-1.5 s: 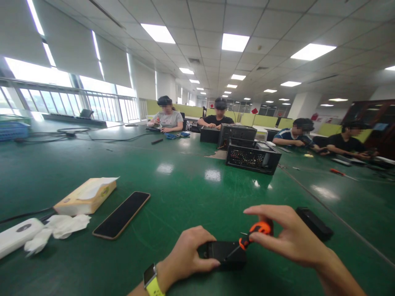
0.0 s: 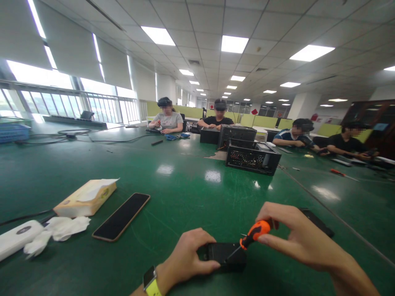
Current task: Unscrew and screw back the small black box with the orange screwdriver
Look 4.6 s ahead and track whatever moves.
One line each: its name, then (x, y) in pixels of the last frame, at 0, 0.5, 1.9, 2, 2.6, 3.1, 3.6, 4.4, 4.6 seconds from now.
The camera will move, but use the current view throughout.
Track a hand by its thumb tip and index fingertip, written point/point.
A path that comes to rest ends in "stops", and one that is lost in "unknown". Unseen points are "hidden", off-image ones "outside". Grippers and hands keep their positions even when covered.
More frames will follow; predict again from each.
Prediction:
orange and black screwdriver: (248, 240) (249, 240) (252, 247) (250, 246) (249, 244) (249, 244) (240, 241) (248, 241) (249, 237)
right hand: (258, 236)/(261, 234) (262, 239)/(259, 234) (258, 241)/(283, 245) (260, 242)/(276, 245) (264, 241)/(257, 240) (247, 228)/(250, 226) (250, 237)/(240, 232) (253, 236)/(247, 226) (254, 232)/(244, 221)

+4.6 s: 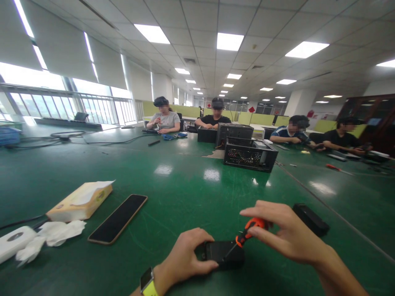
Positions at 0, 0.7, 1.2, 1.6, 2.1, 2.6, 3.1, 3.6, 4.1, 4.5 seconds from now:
orange and black screwdriver: (244, 236) (246, 238) (245, 211) (248, 223) stops
clear-handled tester screwdriver: (246, 234) (246, 234) (246, 234) (246, 234) (264, 235) (258, 263) (258, 255) (259, 247) (253, 248) (254, 250)
left hand: (218, 268)/(215, 247) (217, 268)/(215, 247) (215, 265)/(215, 247) (215, 262)/(214, 246) (213, 261)/(214, 246) (215, 257)/(215, 246) (215, 258)/(215, 246) (213, 263)/(215, 246) (216, 265)/(214, 244) (215, 260)/(216, 245)
right hand: (250, 230)/(240, 219) (244, 231)/(242, 221) (252, 208)/(252, 209) (258, 231)/(257, 221) (269, 238)/(268, 240) (264, 261)/(263, 267) (262, 253)/(264, 262) (259, 241)/(262, 250) (252, 249)/(251, 251) (253, 243)/(258, 255)

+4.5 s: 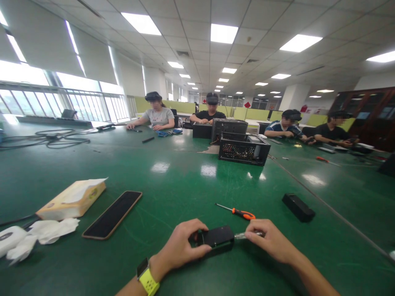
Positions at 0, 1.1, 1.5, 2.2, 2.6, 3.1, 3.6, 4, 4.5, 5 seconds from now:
small black box: (216, 239) (215, 239) (215, 239) (216, 241) (247, 207) (271, 204) (264, 198) (264, 197) (264, 190) (266, 189)
left hand: (209, 248)/(209, 235) (207, 250)/(210, 236) (209, 252)/(211, 235) (209, 259)/(209, 232) (200, 225)/(201, 220) (201, 228)/(202, 225) (200, 226)/(202, 223) (200, 226)/(202, 224) (202, 230)/(203, 229) (203, 233)/(204, 233)
right hand: (244, 231)/(248, 242) (236, 241)/(231, 217) (217, 256)/(216, 228) (218, 258)/(216, 234) (251, 209)/(252, 205) (268, 203)/(278, 204) (267, 204)/(277, 197) (261, 208)/(259, 211) (257, 207)/(255, 197) (286, 200)/(293, 195)

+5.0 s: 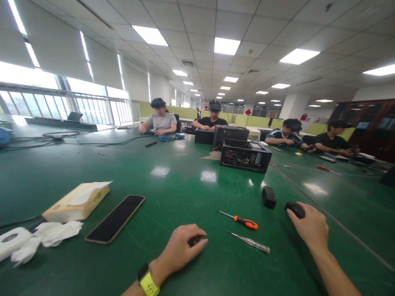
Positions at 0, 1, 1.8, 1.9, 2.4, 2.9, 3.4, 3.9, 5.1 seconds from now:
orange and black screwdriver: (240, 220) (240, 220) (240, 220) (240, 220) (240, 220) (240, 220) (240, 220) (240, 220) (239, 229)
small black box: (268, 197) (268, 197) (269, 197) (269, 197) (279, 200) stops
small black box: (297, 212) (233, 251) (227, 255) (227, 255) (225, 254) (225, 255) (225, 255) (226, 255) (222, 253)
left hand: (206, 241)/(207, 240) (216, 276)/(216, 229) (216, 270)/(215, 244) (216, 271)/(215, 244) (215, 271)/(214, 244) (216, 271)/(215, 245) (216, 271)/(215, 245) (215, 271)/(215, 245) (213, 265)/(215, 242)
right hand: (289, 209)/(296, 204) (238, 267)/(231, 241) (267, 199)/(275, 193) (268, 200)/(273, 194) (283, 203)/(289, 200) (284, 204)/(290, 205) (283, 203)/(289, 205) (285, 207)/(291, 208) (244, 225)/(245, 223)

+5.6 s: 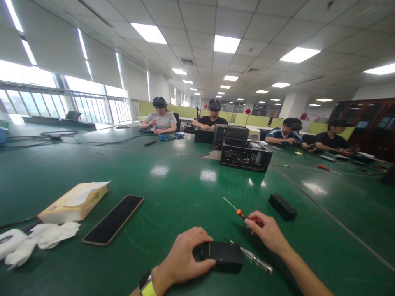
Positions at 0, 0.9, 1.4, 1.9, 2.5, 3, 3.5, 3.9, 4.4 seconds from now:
orange and black screwdriver: (243, 216) (255, 220) (255, 222) (242, 221) (248, 222) (248, 225) (247, 227) (243, 232) (241, 234)
right hand: (246, 221)/(247, 225) (263, 211)/(264, 200) (264, 215)/(265, 202) (232, 208)/(251, 215) (247, 210)/(242, 208) (251, 218)/(244, 209) (250, 222)/(246, 217) (247, 218)/(249, 223) (244, 222)/(246, 225)

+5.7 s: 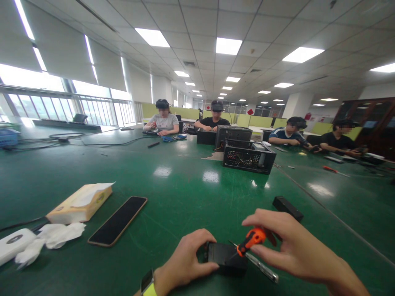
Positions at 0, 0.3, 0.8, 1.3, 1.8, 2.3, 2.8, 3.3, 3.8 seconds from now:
orange and black screwdriver: (245, 246) (247, 250) (248, 202) (249, 229) stops
clear-handled tester screwdriver: (258, 264) (258, 264) (258, 264) (258, 264) (256, 260) (261, 267) (258, 261) (260, 262) (267, 285)
right hand: (256, 246)/(244, 231) (253, 250)/(273, 249) (259, 208)/(259, 205) (260, 234)/(264, 234) (269, 267)/(268, 266) (277, 282)/(275, 276) (269, 272)/(270, 268) (270, 275)/(271, 269) (245, 276)/(238, 240)

